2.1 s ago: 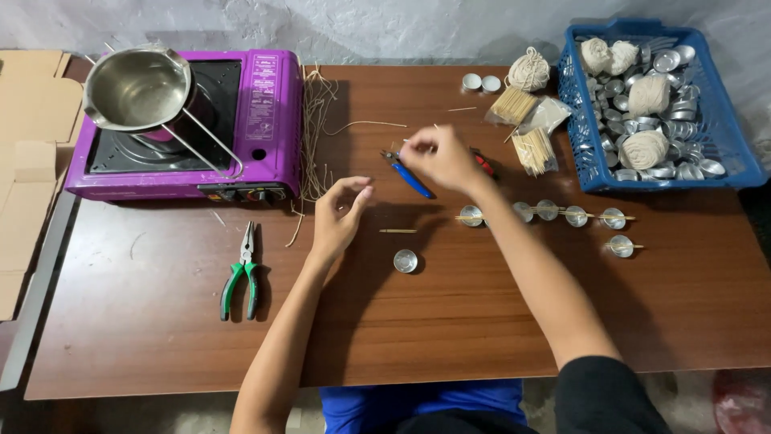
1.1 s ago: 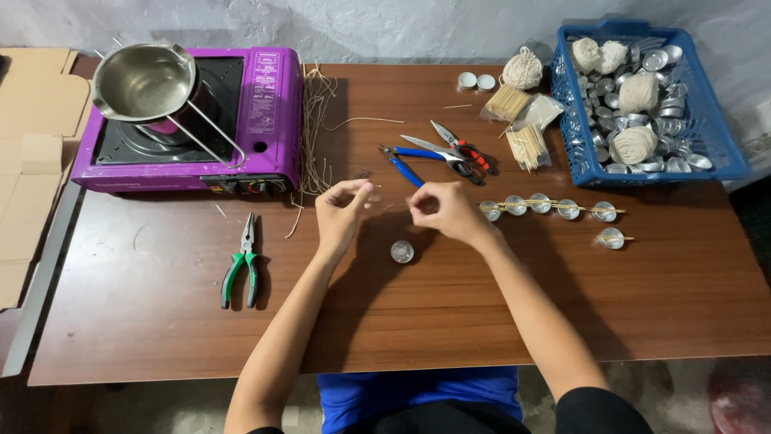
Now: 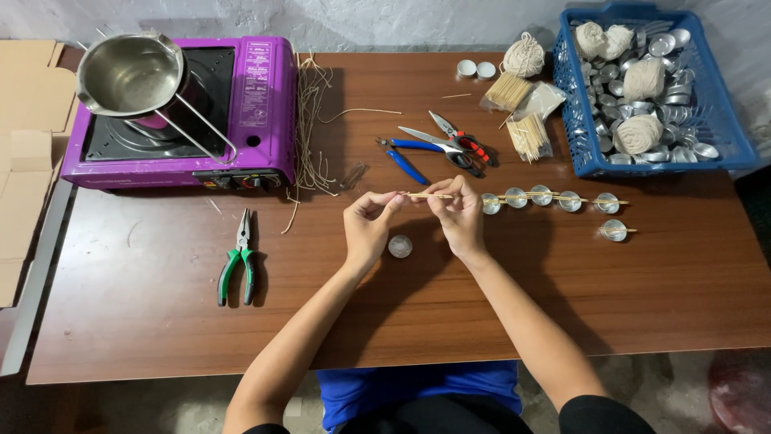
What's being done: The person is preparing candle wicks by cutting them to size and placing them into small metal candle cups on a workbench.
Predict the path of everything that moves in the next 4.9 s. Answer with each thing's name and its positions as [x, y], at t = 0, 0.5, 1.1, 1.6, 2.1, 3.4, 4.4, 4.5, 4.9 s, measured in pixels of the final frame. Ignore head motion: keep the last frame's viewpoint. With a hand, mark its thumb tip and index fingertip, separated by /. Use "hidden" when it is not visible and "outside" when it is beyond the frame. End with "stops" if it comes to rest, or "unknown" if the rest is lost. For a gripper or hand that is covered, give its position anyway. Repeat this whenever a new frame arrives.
wooden stick wick holder: [429, 195] [429, 197] [425, 201] [422, 199] [417, 207] stops
left hand: [404, 196]/[399, 193] [405, 196]/[400, 191] [407, 197]/[403, 193] [401, 197]/[394, 179] [415, 210]/[407, 196] [413, 215]/[410, 211] [409, 212]/[411, 206] [411, 214]/[412, 205] [412, 218]/[413, 208]
right hand: [423, 195]/[436, 199] [422, 198]/[434, 203] [419, 202]/[432, 206] [420, 199]/[429, 203] [414, 210]/[426, 212] [413, 220]/[417, 214] [420, 205]/[418, 202] stops

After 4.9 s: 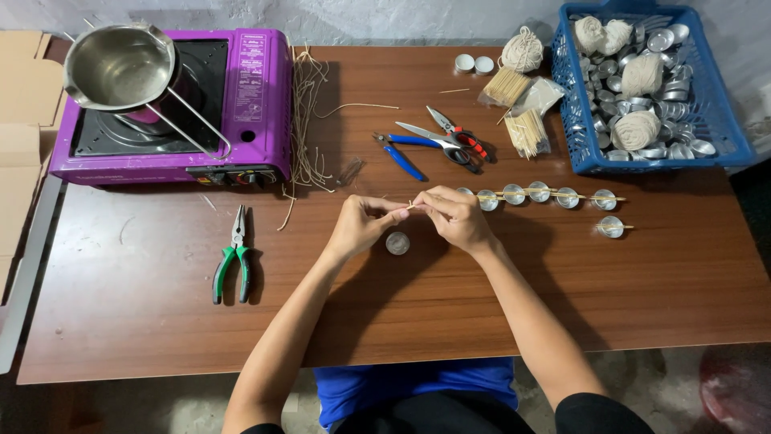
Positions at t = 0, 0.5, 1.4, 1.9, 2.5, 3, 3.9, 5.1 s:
left hand: [410, 213]/[411, 204] [407, 212]/[407, 206] [401, 204]/[406, 200] [401, 203]/[404, 200] [402, 206]/[405, 201] [403, 204]/[399, 204] [396, 202]/[399, 196] [399, 207]/[402, 200]

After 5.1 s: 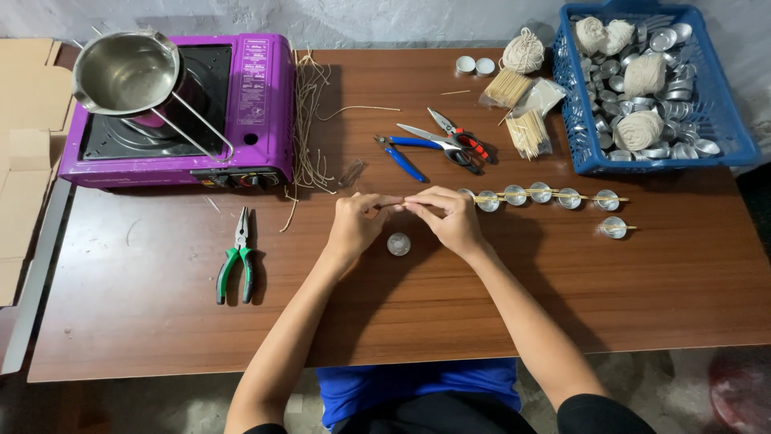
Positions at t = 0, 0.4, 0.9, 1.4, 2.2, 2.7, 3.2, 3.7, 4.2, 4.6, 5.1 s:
wooden stick wick holder: [404, 204] [402, 203] [403, 203] [403, 205] [404, 205] [404, 204] [402, 227] [398, 241] stops
left hand: [399, 208]/[402, 201] [400, 205]/[393, 207] [401, 207]/[398, 205] [403, 209]/[400, 206] [403, 210]/[399, 207] [398, 210]/[397, 205] [394, 233]/[384, 233] [385, 248]/[384, 239] [385, 249]/[384, 239] [383, 251]/[382, 237] [379, 261]/[377, 231]
right hand: [407, 204]/[404, 201] [408, 202]/[405, 200] [406, 203]/[403, 201] [409, 201]/[404, 198] [408, 202]/[402, 198] [406, 205]/[401, 192] [414, 224]/[410, 223] [408, 244]/[406, 242] [407, 248]/[406, 244] [407, 248]/[407, 241] [404, 264]/[405, 225]

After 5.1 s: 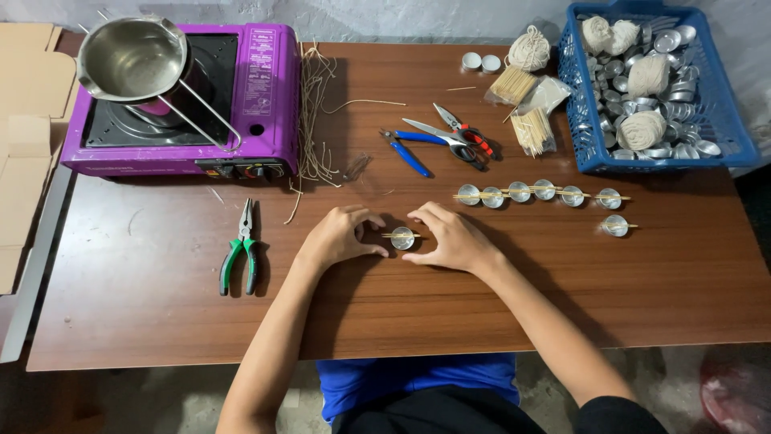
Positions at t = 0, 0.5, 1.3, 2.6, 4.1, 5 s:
wooden stick wick holder: [402, 236] [405, 235] [574, 229] [580, 221] stops
small metal candle cup: [402, 239] [406, 238] [576, 231] [581, 223] stops
left hand: [383, 254]/[382, 224] [389, 261]/[384, 222] [428, 247]/[422, 224] [435, 212]/[425, 215] [434, 204]/[425, 219] [434, 206]/[425, 218]
right hand: [408, 258]/[409, 219] [406, 252]/[409, 227] [572, 244]/[582, 222] [600, 240]/[621, 206] [628, 78]/[621, 85] [624, 91]/[624, 68]

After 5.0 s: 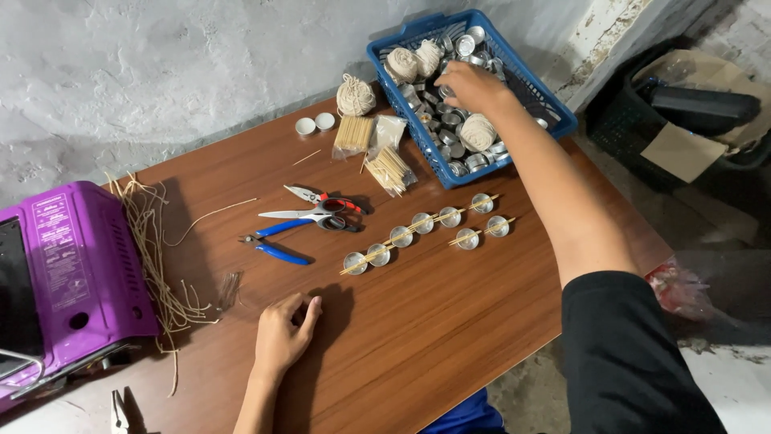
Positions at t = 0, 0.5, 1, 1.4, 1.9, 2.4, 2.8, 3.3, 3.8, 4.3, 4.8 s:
small metal candle cup: [447, 90] [442, 77] [466, 114] [458, 118] [472, 114] [477, 118] [362, 258] [312, 351] stops
left hand: [317, 301]/[315, 316] [318, 300]/[315, 317] [315, 305]/[315, 320] [316, 309]/[318, 312] [314, 306]/[315, 311] [315, 306]/[313, 315] [215, 306]/[219, 304] [251, 315]/[240, 313] [259, 311]/[247, 310] [251, 311]/[232, 310] [262, 314]/[247, 318]
right hand: [446, 106]/[438, 85] [434, 86]/[429, 71] [462, 128]/[458, 103] [456, 130]/[457, 121] [475, 130]/[469, 119] [482, 131]/[478, 122] [366, 279]/[356, 242] [326, 361]/[309, 336] [315, 299]/[307, 280] [276, 299]/[274, 295] [275, 301]/[269, 291]

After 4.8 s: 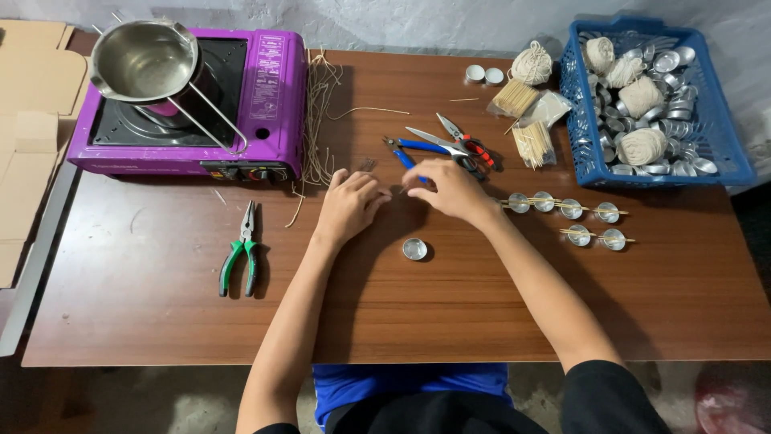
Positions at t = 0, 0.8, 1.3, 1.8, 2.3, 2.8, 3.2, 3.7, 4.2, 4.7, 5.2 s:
blue-handled wire cutters: [408, 151] [402, 160] [420, 202] [412, 206] [410, 208] [411, 209] [415, 209] [429, 208] [429, 219] [428, 222] [406, 158]
thin metal wire: hidden [369, 174] [375, 178] [387, 183] [388, 184] [390, 186] [391, 187] hidden hidden hidden hidden
left hand: [387, 200]/[376, 197] [376, 181]/[366, 179] [384, 185]/[364, 175] [388, 188]/[367, 173] [392, 191]/[369, 173] [393, 190]/[371, 173] [392, 193]/[372, 173] [388, 198]/[384, 177] [388, 191]/[385, 186] [403, 200]/[401, 196] [363, 168]/[360, 162]
right hand: [406, 194]/[404, 184] [405, 179]/[411, 142] [417, 193]/[413, 210] [413, 215]/[414, 215] [410, 211]/[411, 220] [410, 216]/[412, 223] [414, 213]/[414, 217] [425, 211]/[425, 205] [428, 225]/[426, 216] [424, 230]/[422, 216] [400, 168]/[417, 156]

